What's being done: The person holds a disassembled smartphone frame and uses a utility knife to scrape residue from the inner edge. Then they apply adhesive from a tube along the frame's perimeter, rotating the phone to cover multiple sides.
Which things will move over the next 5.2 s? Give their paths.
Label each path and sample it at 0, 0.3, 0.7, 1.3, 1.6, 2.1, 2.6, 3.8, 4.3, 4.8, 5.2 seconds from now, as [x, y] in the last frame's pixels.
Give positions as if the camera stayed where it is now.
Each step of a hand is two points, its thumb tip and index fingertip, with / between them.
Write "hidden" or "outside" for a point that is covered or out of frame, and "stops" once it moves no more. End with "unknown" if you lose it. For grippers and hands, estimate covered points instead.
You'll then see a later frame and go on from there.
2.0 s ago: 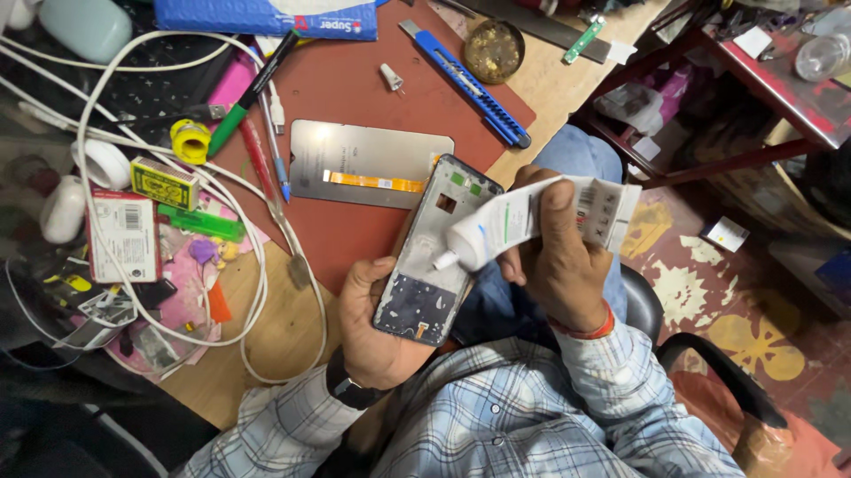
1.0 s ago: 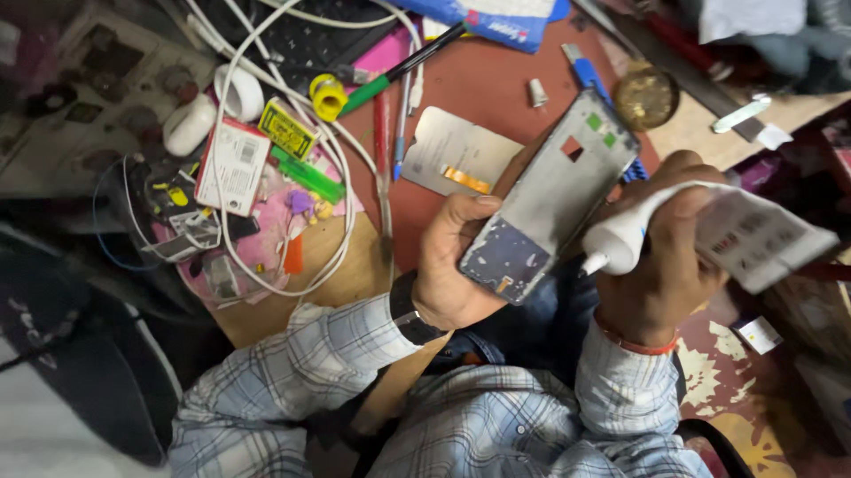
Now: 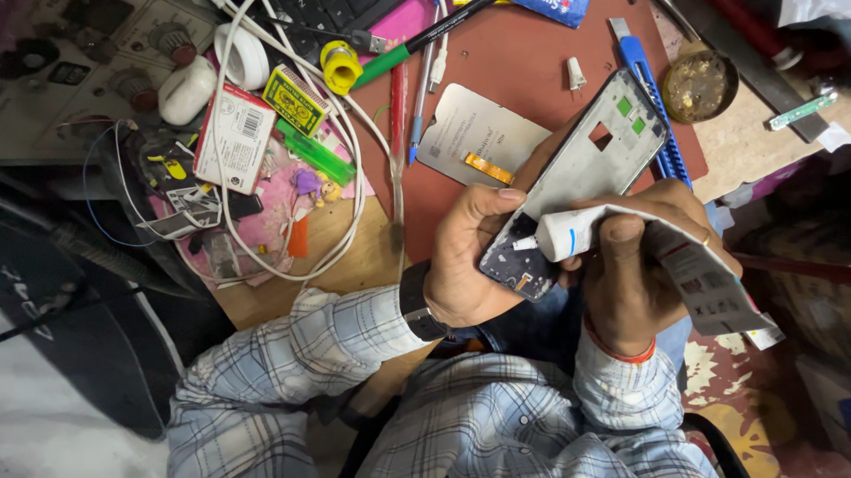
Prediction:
white adhesive tube: [636, 228] [624, 226] [621, 225] [617, 234] [619, 230] [625, 227] [630, 228] [634, 229] [639, 226] [642, 223] [646, 216]
left hand: [504, 193]/[567, 207] [507, 193]/[564, 215] [503, 192]/[567, 192] [505, 193]/[560, 194] [503, 194]/[560, 187] [503, 194]/[559, 201] [500, 198]/[556, 199] [503, 199]/[568, 178] [502, 201]/[567, 184] [501, 202]/[562, 201] [500, 205]/[561, 199]
right hand: [615, 213]/[608, 206] [596, 205]/[603, 200] [592, 208]/[601, 205] [588, 216]/[597, 205] [595, 217]/[605, 205] [602, 213]/[609, 202] [603, 213]/[609, 201] [610, 213]/[626, 206] [618, 207]/[635, 203] [624, 204]/[645, 209] [624, 199]/[636, 199]

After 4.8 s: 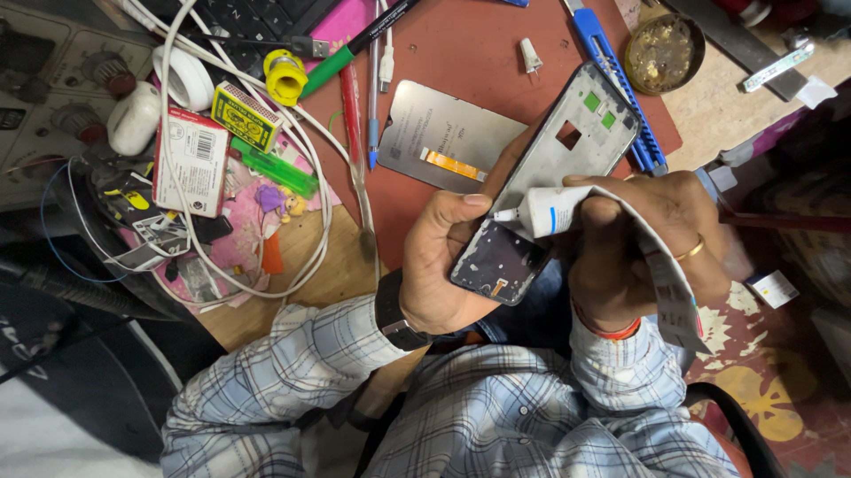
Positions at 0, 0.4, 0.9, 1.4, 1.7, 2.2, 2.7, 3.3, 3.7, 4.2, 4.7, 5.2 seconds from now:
white adhesive tube: [613, 210] [617, 202] [622, 198] [625, 195] [626, 192] [625, 195] [631, 189] [631, 191] [635, 186] [638, 181] [642, 177] [646, 174]
left hand: [473, 197]/[535, 189] [472, 200]/[535, 188] [474, 196]/[533, 194] [472, 197]/[525, 204] [473, 199]/[543, 194] [474, 207]/[532, 194] [471, 205]/[530, 202] [474, 204]/[536, 198] [470, 209]/[532, 201] [467, 210]/[521, 218] [468, 208]/[533, 202] [465, 210]/[520, 216]
right hand: [591, 192]/[616, 194] [591, 187]/[606, 184] [599, 186]/[605, 171] [606, 178]/[611, 172] [608, 181]/[616, 168] [605, 177]/[607, 177] [615, 175]/[617, 166] [613, 171]/[608, 173] [617, 171]/[618, 162] [620, 169]/[619, 163] [627, 166]/[632, 157] [632, 167]/[634, 155]

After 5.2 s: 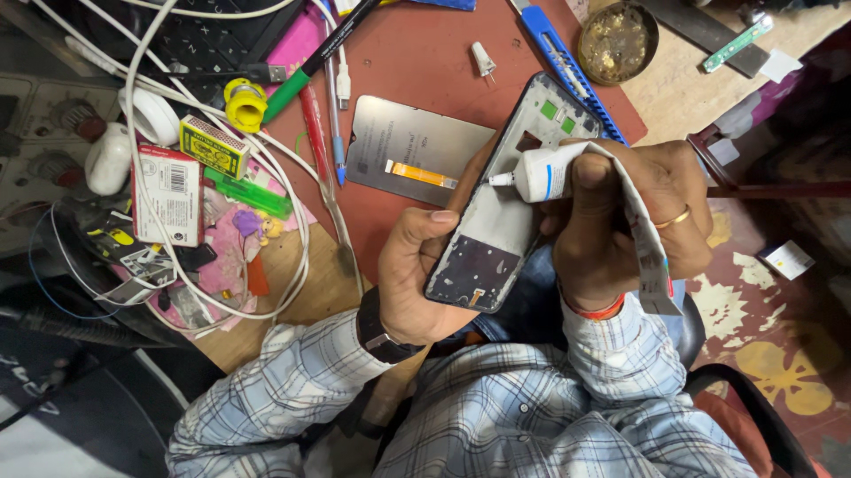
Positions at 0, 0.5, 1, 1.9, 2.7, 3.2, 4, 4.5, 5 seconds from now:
gray smartphone frame: [513, 193] [512, 194] [512, 194] [507, 200] [521, 218] [520, 220] stops
white adhesive tube: [606, 165] [609, 161] [611, 160] [649, 148] [682, 151] stops
left hand: [440, 213]/[494, 215] [441, 217]/[484, 226] [441, 217]/[487, 225] [442, 214]/[503, 183] [470, 219]/[524, 126] [467, 223]/[523, 135] [467, 224]/[526, 140] stops
right hand: [590, 159]/[595, 146] [594, 155]/[593, 148] [596, 156]/[594, 151] [636, 138]/[641, 129] [666, 134]/[664, 126] [667, 136]/[661, 125] [657, 146]/[663, 133] [658, 143]/[669, 132] [658, 142]/[669, 129]

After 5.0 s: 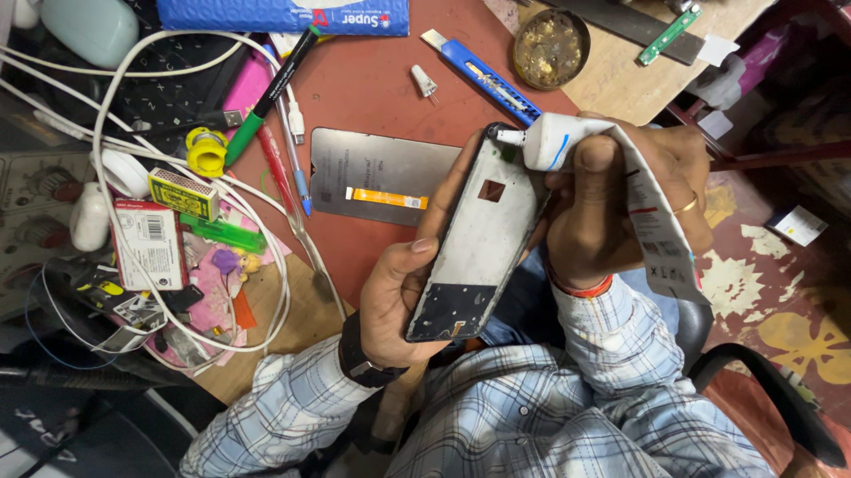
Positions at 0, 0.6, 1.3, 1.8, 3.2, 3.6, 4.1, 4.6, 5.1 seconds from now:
white adhesive tube: [616, 149] [611, 154] [639, 184] [583, 182] [573, 182] [575, 181] [578, 178] [581, 174] [585, 169]
right hand: [595, 138]/[606, 123] [588, 148]/[606, 143] [578, 186]/[576, 139] [544, 164]/[540, 147] [535, 174]/[540, 145] [543, 172]/[544, 144] [544, 171]/[549, 142] [548, 163]/[550, 139] [558, 159]/[555, 137]

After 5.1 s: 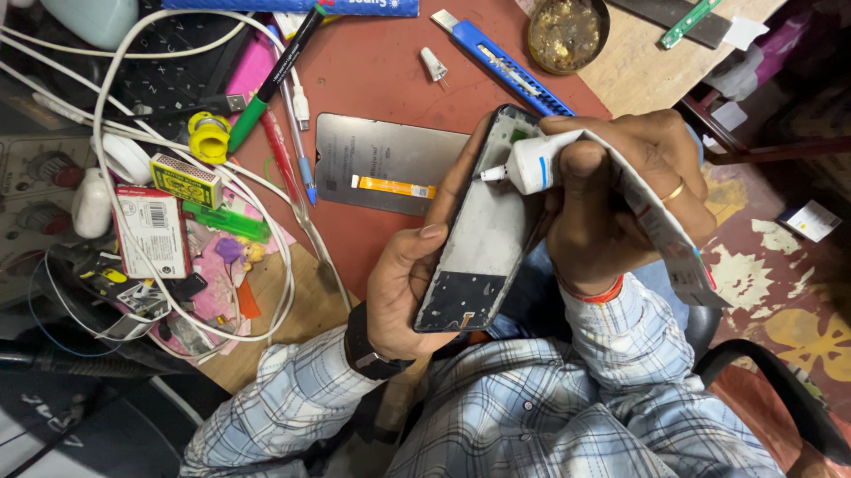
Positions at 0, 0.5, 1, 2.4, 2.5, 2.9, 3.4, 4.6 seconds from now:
white adhesive tube: [602, 157] [606, 152] [612, 149] [625, 142] [626, 142] [628, 138] [632, 134] [639, 131]
right hand: [574, 146]/[570, 124] [580, 141]/[574, 119] [586, 134]/[583, 117] [604, 131]/[600, 111] [607, 127]/[601, 113] [609, 123]/[603, 101] [613, 120]/[605, 102] [620, 110]/[605, 94]

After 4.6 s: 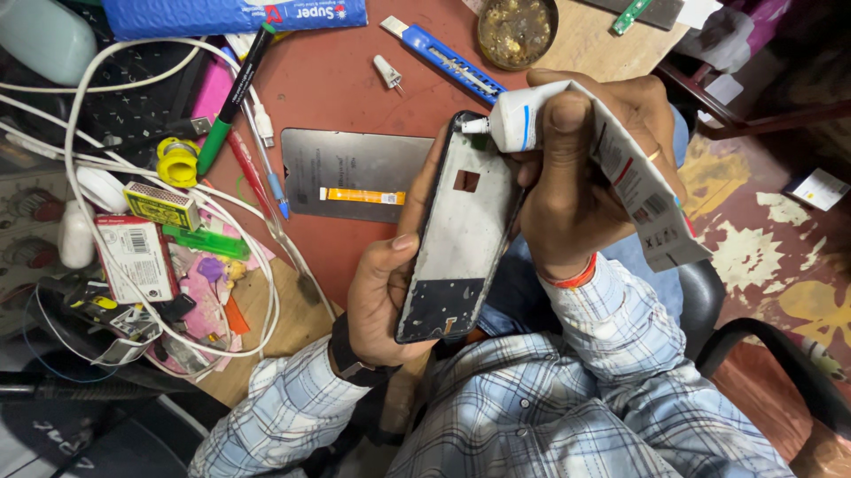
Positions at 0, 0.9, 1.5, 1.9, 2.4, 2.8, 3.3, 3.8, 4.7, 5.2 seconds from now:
gray smartphone frame: [461, 230] [463, 237] [464, 237] [433, 218] [439, 216] [445, 219] [451, 224] stops
white adhesive tube: [593, 119] [586, 136] [603, 129] [642, 135] [563, 175] [529, 180] [521, 198] [513, 198] [516, 195] [508, 204]
left hand: [404, 238]/[448, 142] [400, 244]/[447, 159] [400, 245]/[445, 157] [335, 180]/[451, 145] [335, 199]/[442, 156] [349, 210]/[441, 163] [360, 208]/[449, 162] [364, 208]/[453, 157] [357, 217]/[447, 157] [358, 218]/[443, 176]
right hand: [569, 100]/[558, 85] [549, 110]/[551, 89] [581, 108]/[565, 101] [610, 119]/[556, 119] [507, 158]/[504, 142] [478, 165]/[490, 160] [468, 173]/[479, 164] [473, 176]/[484, 161] [475, 171]/[481, 155] [464, 177]/[472, 164]

